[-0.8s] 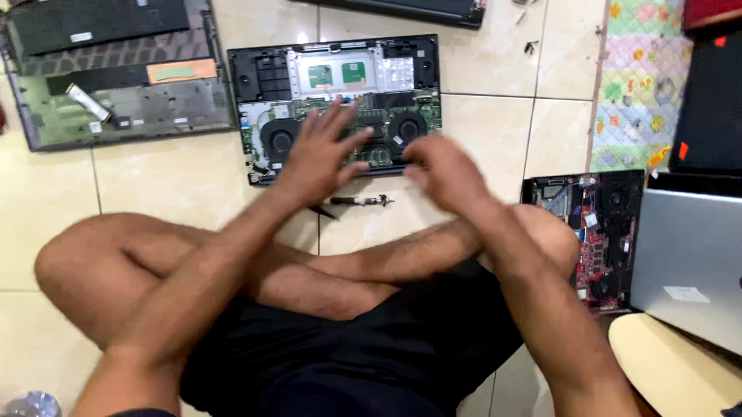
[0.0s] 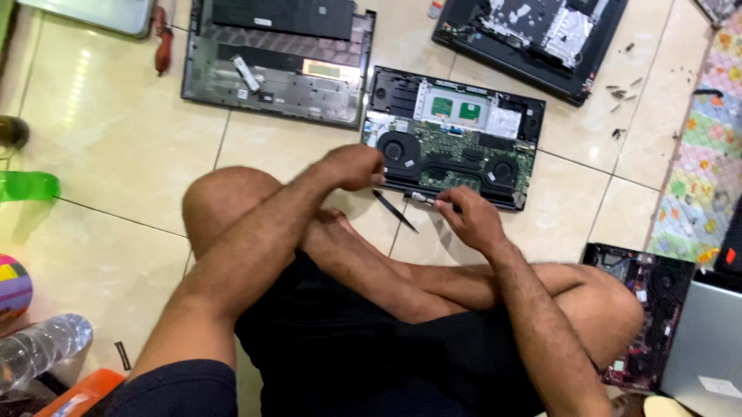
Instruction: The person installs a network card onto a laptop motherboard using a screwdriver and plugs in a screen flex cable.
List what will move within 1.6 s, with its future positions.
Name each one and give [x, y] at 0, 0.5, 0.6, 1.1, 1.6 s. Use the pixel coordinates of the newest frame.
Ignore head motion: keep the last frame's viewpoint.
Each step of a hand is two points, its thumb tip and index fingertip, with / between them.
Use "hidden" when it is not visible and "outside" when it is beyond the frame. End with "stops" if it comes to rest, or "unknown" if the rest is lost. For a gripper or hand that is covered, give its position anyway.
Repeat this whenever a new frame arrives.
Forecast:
small black screwdriver: [431, 202] [426, 205] [427, 213] stops
left hand: [384, 185]/[375, 181] [376, 167]/[370, 168] [373, 169]/[368, 169] [360, 144]/[355, 142] [272, 75]/[241, 63]
right hand: [435, 205]/[440, 202] [434, 214]/[439, 210] [434, 222]/[443, 215] [437, 223]/[444, 214] [441, 229]/[445, 220]

